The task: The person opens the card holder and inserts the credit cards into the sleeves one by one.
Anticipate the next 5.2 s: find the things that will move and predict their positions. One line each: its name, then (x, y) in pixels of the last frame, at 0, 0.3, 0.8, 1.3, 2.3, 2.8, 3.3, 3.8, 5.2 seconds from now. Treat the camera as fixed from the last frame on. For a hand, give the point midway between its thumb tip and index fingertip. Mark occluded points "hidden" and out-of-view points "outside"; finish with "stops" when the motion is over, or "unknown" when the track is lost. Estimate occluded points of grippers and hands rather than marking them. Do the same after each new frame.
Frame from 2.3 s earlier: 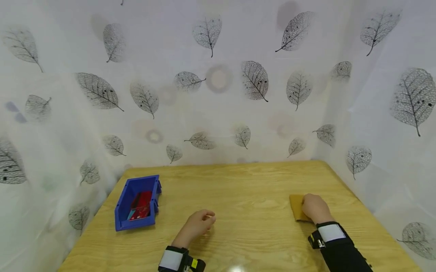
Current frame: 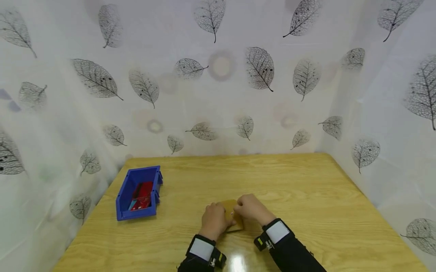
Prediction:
yellow card holder: (232, 216) (232, 216) (233, 214) (228, 217) (218, 216) stops
left hand: (230, 221) (230, 221) (234, 217) (219, 212) (202, 215) (229, 218) (215, 213) (199, 218) (203, 207)
right hand: (240, 210) (253, 209) (251, 211) stops

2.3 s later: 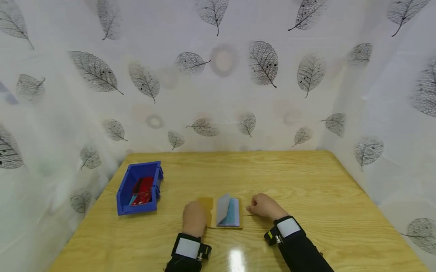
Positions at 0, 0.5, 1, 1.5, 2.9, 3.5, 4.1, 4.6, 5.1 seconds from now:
yellow card holder: (219, 212) (218, 210) (219, 210) (219, 211) (220, 211) (229, 205) (225, 193) stops
left hand: (203, 212) (230, 215) (216, 210) (201, 214) (204, 204) (217, 198) (214, 186) (182, 177) (147, 198)
right hand: (251, 210) (251, 210) (251, 210) (251, 211) (251, 211) (254, 203) (248, 193) stops

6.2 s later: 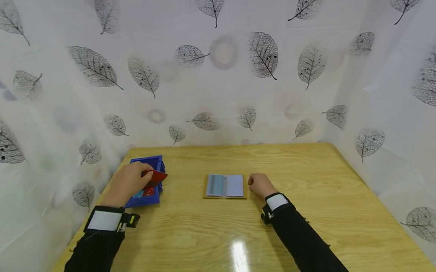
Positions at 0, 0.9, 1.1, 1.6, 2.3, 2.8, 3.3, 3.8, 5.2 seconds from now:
yellow card holder: (225, 186) (225, 186) (225, 186) (225, 186) (225, 186) (225, 186) (225, 186) (225, 186) (241, 190)
red card with black stripe: (156, 178) (216, 179) (218, 182) (220, 183) (223, 185) (230, 185) (235, 185) (236, 185) (249, 188)
left hand: (153, 174) (208, 187) (213, 189) (215, 189) (217, 192) (224, 194) (227, 192) (229, 195) (227, 200)

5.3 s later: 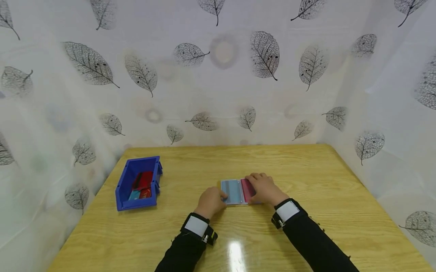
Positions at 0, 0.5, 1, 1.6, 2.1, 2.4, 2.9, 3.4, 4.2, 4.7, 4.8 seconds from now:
red card with black stripe: (249, 190) (241, 185) (230, 190) (230, 191) (230, 192) (230, 192) (231, 192) stops
red VIP card: hidden hidden hidden hidden hidden hidden hidden hidden (145, 168) (210, 172) (217, 174)
left hand: (226, 202) (227, 202) (225, 201) (225, 200) (219, 197) (187, 179) (143, 180) (146, 189) (141, 170) (203, 175) (211, 178)
right hand: (247, 189) (239, 180) (229, 192) (232, 198) (231, 199) (231, 200) (231, 200) (231, 200) (231, 203) (229, 188) (230, 183)

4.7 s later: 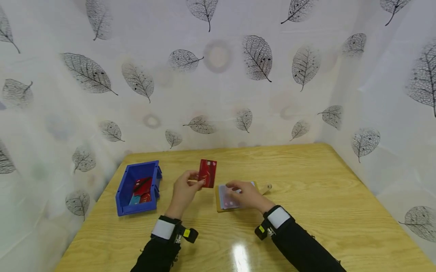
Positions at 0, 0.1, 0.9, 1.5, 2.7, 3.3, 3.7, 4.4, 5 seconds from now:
yellow card holder: (237, 196) (237, 196) (239, 196) (238, 195) (236, 195) (236, 195) (235, 196) (227, 199) (228, 200)
red VIP card: (207, 174) (214, 176) (245, 191) (243, 194) (233, 195) (229, 196) (228, 197) (219, 199) (219, 201)
left hand: (201, 177) (208, 180) (228, 201) (226, 203) (227, 204) (226, 205) (225, 206) (215, 206) (173, 182)
right hand: (227, 190) (228, 184) (250, 187) (249, 192) (237, 193) (236, 195) (236, 196) (242, 199) (242, 199)

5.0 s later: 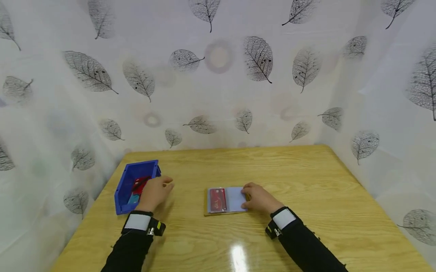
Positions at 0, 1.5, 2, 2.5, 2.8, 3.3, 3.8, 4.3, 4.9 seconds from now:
red VIP card: hidden hidden (143, 176) (167, 164) (187, 170) (212, 188) (223, 198) (225, 199) (231, 199)
left hand: (172, 182) (142, 190) (138, 183) (162, 165) (182, 169) (208, 191) (218, 201) (221, 203) (227, 203)

